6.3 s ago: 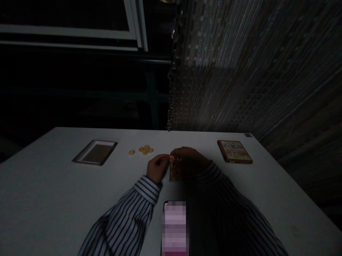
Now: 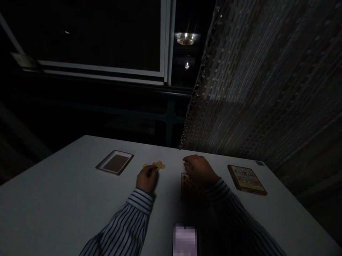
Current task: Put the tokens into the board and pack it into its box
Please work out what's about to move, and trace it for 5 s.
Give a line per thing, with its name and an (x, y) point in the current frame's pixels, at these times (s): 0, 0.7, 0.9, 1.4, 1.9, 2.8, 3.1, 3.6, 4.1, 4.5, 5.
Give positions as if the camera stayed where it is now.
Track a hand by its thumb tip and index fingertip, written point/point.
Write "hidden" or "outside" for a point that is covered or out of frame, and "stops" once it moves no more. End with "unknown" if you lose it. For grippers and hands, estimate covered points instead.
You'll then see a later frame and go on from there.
left hand: (155, 169)/(155, 167) (155, 171)/(157, 167) (155, 171)/(156, 167) (155, 166)/(157, 164) (155, 166)/(157, 164) (159, 166)/(159, 162) (160, 166)/(160, 162) (160, 166)/(160, 163) (160, 165)/(160, 162) (159, 164)/(159, 162) (161, 165)/(161, 163)
right hand: (185, 164)/(183, 161) (167, 157)/(166, 156) (165, 161)/(164, 158) (162, 168)/(162, 164) (163, 167)/(164, 166) (161, 162)/(159, 165) stops

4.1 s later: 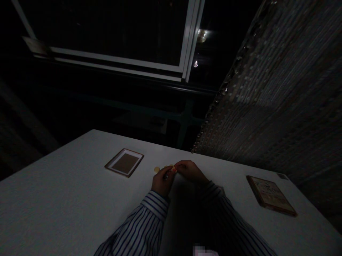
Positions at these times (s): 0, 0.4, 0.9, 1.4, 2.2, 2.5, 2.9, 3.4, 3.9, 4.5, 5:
round wooden token: (174, 169) (173, 170) (176, 172) (184, 179) (199, 181) (201, 181) (203, 184) (202, 185) (203, 186) (202, 185) (202, 184)
left hand: (175, 171)/(174, 167) (174, 170)/(174, 168) (178, 172)/(175, 169) (186, 179)/(183, 175) (200, 182)/(198, 178) (200, 181)/(199, 177) (202, 185)/(201, 181) stops

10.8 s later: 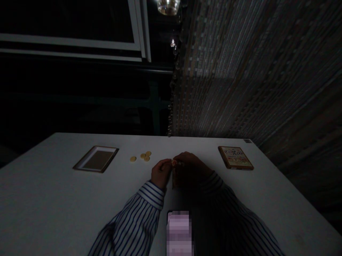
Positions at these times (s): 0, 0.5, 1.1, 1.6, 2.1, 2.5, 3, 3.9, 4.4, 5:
left hand: (172, 163)/(171, 161) (170, 163)/(170, 162) (170, 164)/(171, 162) (170, 164)/(171, 162) (170, 164)/(170, 162) (170, 164)/(171, 162) (170, 164)/(171, 162) (171, 164)/(171, 162) (171, 164)/(171, 162) (153, 164)/(153, 161)
right hand: (175, 165)/(174, 162) (178, 168)/(178, 165) (177, 167)/(180, 168) (178, 169)/(180, 168) (179, 170)/(181, 169) (179, 171)/(182, 169) (179, 172)/(182, 169) (183, 155)/(181, 155) (184, 153)/(181, 152) (181, 153)/(178, 151)

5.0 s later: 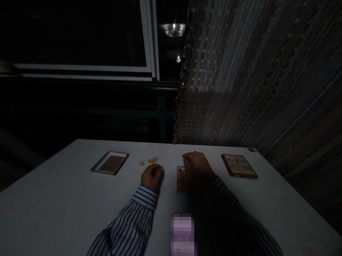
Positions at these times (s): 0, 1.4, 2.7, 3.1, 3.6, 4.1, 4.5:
left hand: (160, 168)/(160, 166) (156, 167)/(155, 164) (151, 160)/(152, 159) (151, 160)/(154, 160) (152, 161)/(155, 162) (153, 161)/(156, 164) (153, 162)/(155, 160)
right hand: (185, 159)/(182, 157) (162, 161)/(160, 159) (163, 161)/(161, 158) (161, 162)/(159, 158) (156, 165)/(156, 159) stops

